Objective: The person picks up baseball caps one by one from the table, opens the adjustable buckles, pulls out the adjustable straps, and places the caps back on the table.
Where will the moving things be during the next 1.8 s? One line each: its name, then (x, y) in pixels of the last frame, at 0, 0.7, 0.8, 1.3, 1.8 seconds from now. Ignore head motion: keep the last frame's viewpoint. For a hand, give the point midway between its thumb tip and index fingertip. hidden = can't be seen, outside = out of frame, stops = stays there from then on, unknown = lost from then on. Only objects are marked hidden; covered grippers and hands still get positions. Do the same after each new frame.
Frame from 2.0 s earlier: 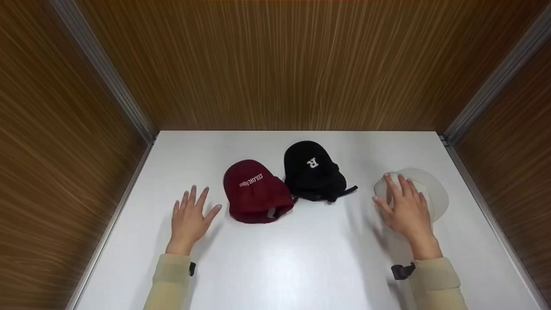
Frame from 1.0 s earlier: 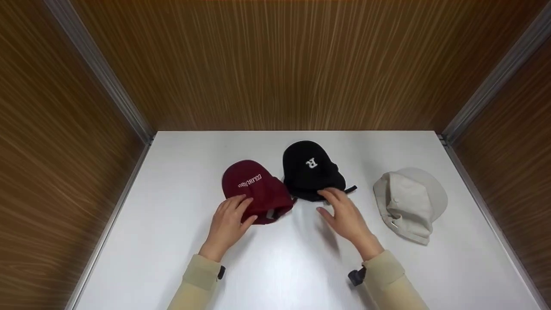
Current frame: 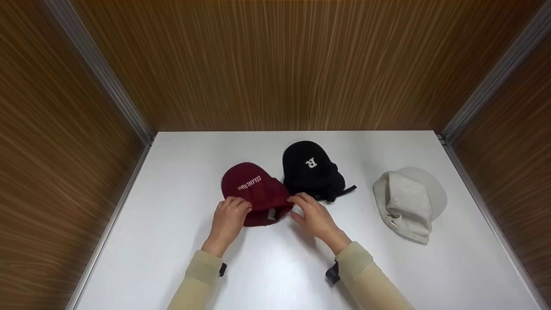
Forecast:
maroon baseball cap: (255, 194) (262, 204) (263, 205) (267, 207) (273, 200)
left hand: (256, 206) (256, 200) (255, 199) (252, 194) (265, 210)
right hand: (293, 204) (297, 206) (298, 204) (303, 194) (306, 184)

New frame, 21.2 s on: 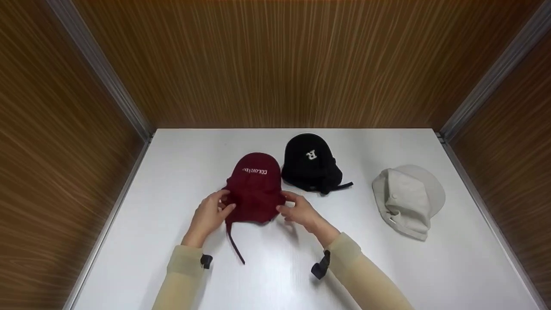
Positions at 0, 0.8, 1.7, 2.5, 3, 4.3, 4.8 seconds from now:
maroon baseball cap: (255, 189) (255, 185) (240, 172) (234, 170) stops
left hand: (237, 196) (249, 193) (234, 176) (229, 175) (235, 175) (289, 190) (302, 190)
right hand: (283, 198) (272, 206) (258, 189) (260, 187) (282, 187) (344, 180) (341, 176)

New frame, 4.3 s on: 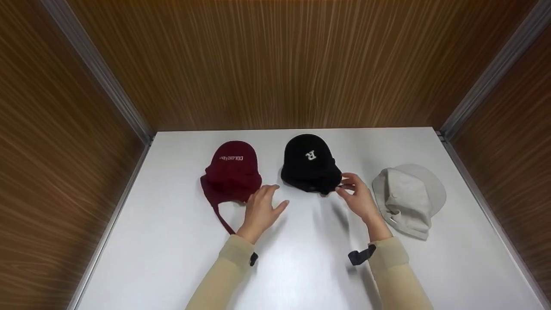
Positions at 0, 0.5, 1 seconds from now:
left hand: (288, 191) (301, 190) (303, 189)

